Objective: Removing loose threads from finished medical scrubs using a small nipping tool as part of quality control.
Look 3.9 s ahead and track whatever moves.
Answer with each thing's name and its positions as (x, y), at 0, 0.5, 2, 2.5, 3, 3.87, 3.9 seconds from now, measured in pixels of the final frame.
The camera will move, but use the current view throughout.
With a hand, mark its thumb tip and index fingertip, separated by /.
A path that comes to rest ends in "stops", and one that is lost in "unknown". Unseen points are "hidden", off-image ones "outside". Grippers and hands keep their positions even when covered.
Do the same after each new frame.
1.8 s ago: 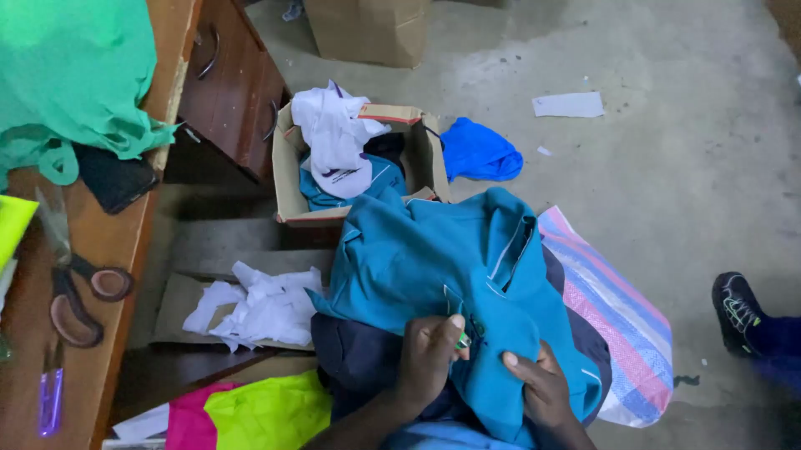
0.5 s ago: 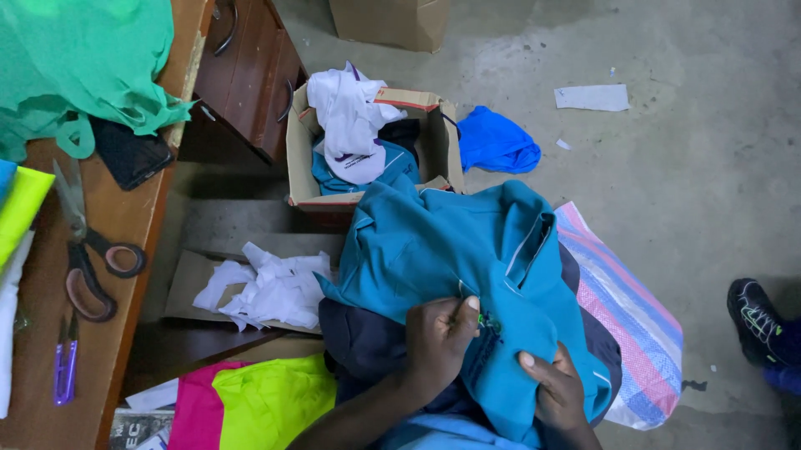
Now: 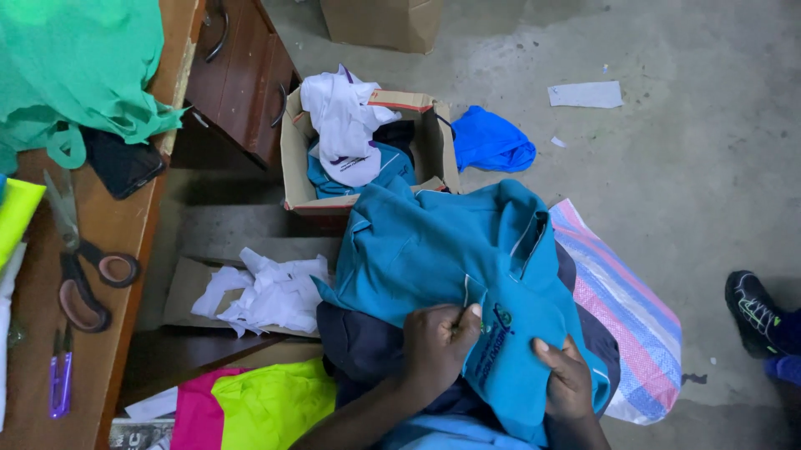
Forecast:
left hand: (477, 307)/(456, 344) (485, 324)/(460, 358) (485, 337)/(461, 368) (486, 333)/(464, 366) (490, 323)/(465, 358) stops
right hand: (540, 337)/(534, 300) (547, 331)/(537, 295) (552, 312)/(536, 284) (556, 324)/(538, 297) (555, 326)/(535, 294) (548, 331)/(531, 297) (547, 331)/(531, 297)

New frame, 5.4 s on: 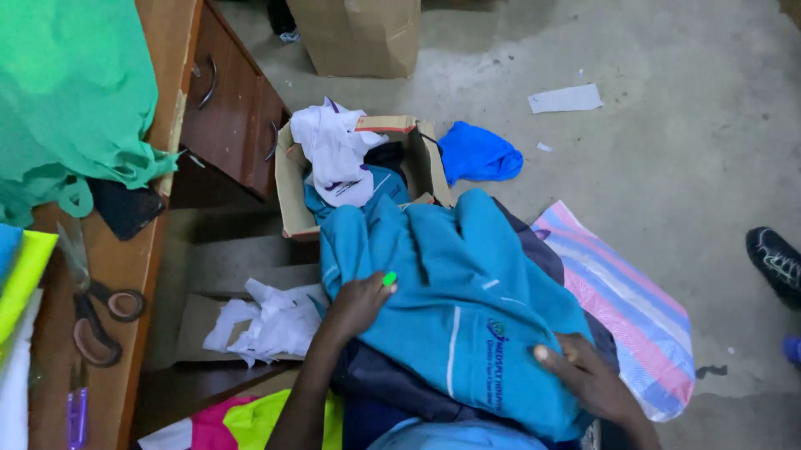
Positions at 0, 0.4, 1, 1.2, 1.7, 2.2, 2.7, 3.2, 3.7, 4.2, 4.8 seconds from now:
teal scrub top with white piping: (463, 306) (444, 336) (440, 306) (436, 303) (427, 279) (441, 239) (436, 220) (574, 316) stops
green lighter: (387, 281) (372, 368) outside (7, 411) (86, 389) stops
purple thread snips: (76, 410) (76, 410) (76, 410) (76, 410) (113, 360) (179, 338) (248, 316) (318, 294) (415, 316) (395, 321) (435, 344)
white scrub top with purple trim: (335, 153) (335, 153) (335, 153) (335, 153) (335, 153) (335, 153) (341, 147) (417, 238) (454, 293) (448, 292) (454, 286)
left hand: (394, 292)/(388, 293) (384, 383)/(372, 383) (31, 411)/outside (34, 409)/outside (132, 368)/(130, 357) (356, 173)/(364, 168) (341, 144)/(344, 144) (333, 275)/(340, 273) (424, 309)/(428, 318) (406, 307)/(415, 295) (471, 335)/(454, 298)
right hand: (531, 351)/(520, 357) (624, 376)/(629, 362) (527, 293)/(530, 266) (457, 343)/(445, 311) (416, 323)/(401, 308) (392, 302)/(382, 270) (426, 230)/(412, 238) (487, 251)/(497, 245) (535, 376)/(537, 345) (482, 343)/(478, 318) (504, 339)/(500, 316)

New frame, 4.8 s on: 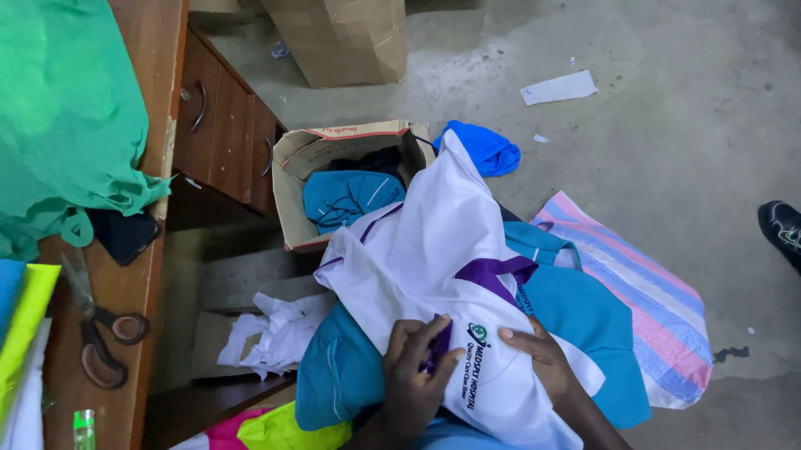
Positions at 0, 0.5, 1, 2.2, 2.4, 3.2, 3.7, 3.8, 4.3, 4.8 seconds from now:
purple thread snips: (427, 363) (422, 359) (416, 350) (391, 352) (387, 352) (426, 363) (419, 362) (418, 362) (411, 361) (445, 361)
left hand: (465, 349)/(444, 311) (452, 359)/(450, 364) (442, 334)/(450, 328) (364, 301)/(363, 294) (421, 344)/(424, 320) (455, 359)/(433, 354) (355, 296)/(352, 316) (319, 281)/(308, 281) (433, 351)/(420, 316) (462, 361)/(449, 323)
right hand: (505, 346)/(500, 322) (502, 331)/(487, 317) (507, 329)/(496, 312) (517, 335)/(509, 312) (503, 331)/(500, 318) (493, 330)/(472, 321) (515, 356)/(511, 331) (535, 334)/(531, 314) (506, 348)/(496, 322) (511, 339)/(505, 322)

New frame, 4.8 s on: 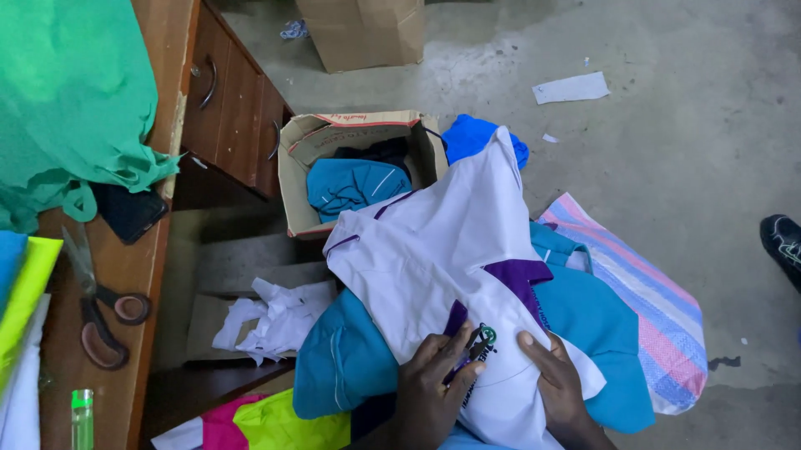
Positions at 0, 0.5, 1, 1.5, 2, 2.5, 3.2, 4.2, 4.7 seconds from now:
left hand: (479, 361)/(468, 322) (481, 356)/(467, 317) (479, 359)/(471, 322) (476, 357)/(464, 323) (476, 348)/(474, 327) (470, 358)/(465, 330) (476, 360)/(475, 337) (483, 371)/(481, 344) (477, 366)/(477, 344)
right hand: (525, 340)/(518, 323) (526, 365)/(528, 336) (525, 360)/(523, 333) (522, 346)/(516, 329) (518, 341)/(511, 322) (518, 332)/(499, 328) (516, 334)/(501, 325) stops

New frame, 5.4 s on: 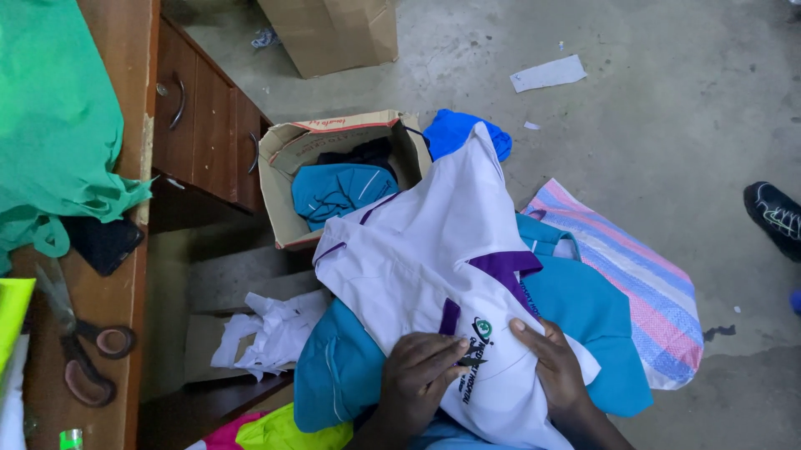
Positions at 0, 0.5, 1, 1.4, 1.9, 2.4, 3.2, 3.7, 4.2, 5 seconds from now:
purple thread snips: (459, 360) (447, 337) (451, 335) (456, 338) (456, 338) (448, 346) (451, 347) (450, 341) (450, 339) (447, 349)
left hand: (466, 364)/(464, 339) (452, 349)/(469, 330) (465, 354)/(475, 331) (462, 347)/(463, 324) (462, 341)/(465, 321) (457, 356)/(464, 331) (458, 356)/(462, 332) (460, 347)/(461, 330) (455, 347)/(460, 330) (450, 358)/(457, 337)
right hand: (515, 332)/(505, 317) (510, 323)/(490, 321) (505, 327)/(489, 320) (498, 326)/(485, 318) (505, 352)/(492, 314) (504, 351)/(491, 314) (501, 349)/(490, 315) (498, 348)/(487, 315) (508, 342)/(488, 311) (512, 335)/(503, 309)

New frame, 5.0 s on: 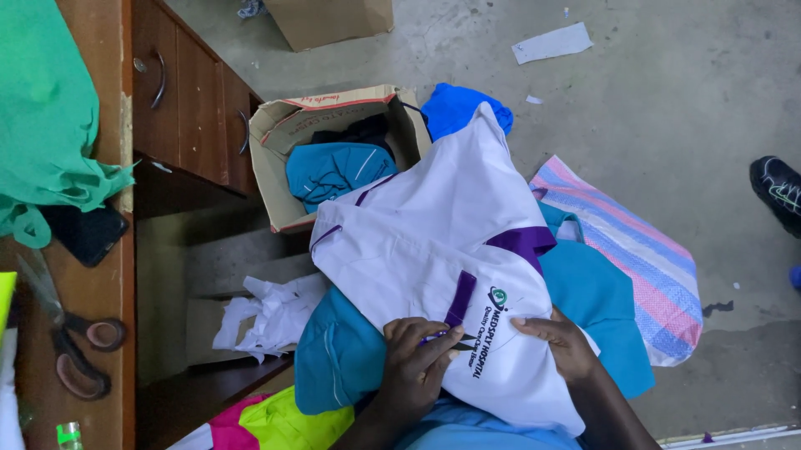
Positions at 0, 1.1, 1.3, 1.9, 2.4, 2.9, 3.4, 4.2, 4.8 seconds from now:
purple thread snips: (449, 340) (452, 336) (459, 345) (460, 341) (456, 337) (455, 318) (456, 318) (457, 322) (451, 318)
left hand: (452, 349)/(459, 328) (460, 338)/(464, 328) (466, 352)/(470, 333) (468, 346)/(473, 331) (465, 342)/(470, 331) (464, 327)/(466, 304) (467, 327)/(468, 302) (467, 331)/(468, 308) (459, 323)/(460, 306)
right hand: (515, 321)/(506, 294) (515, 324)/(503, 305) (511, 319)/(499, 295) (518, 333)/(510, 317) (518, 337)/(509, 322) (507, 332)/(495, 302) (504, 333)/(493, 307) (502, 335)/(492, 306) (500, 338)/(492, 297)

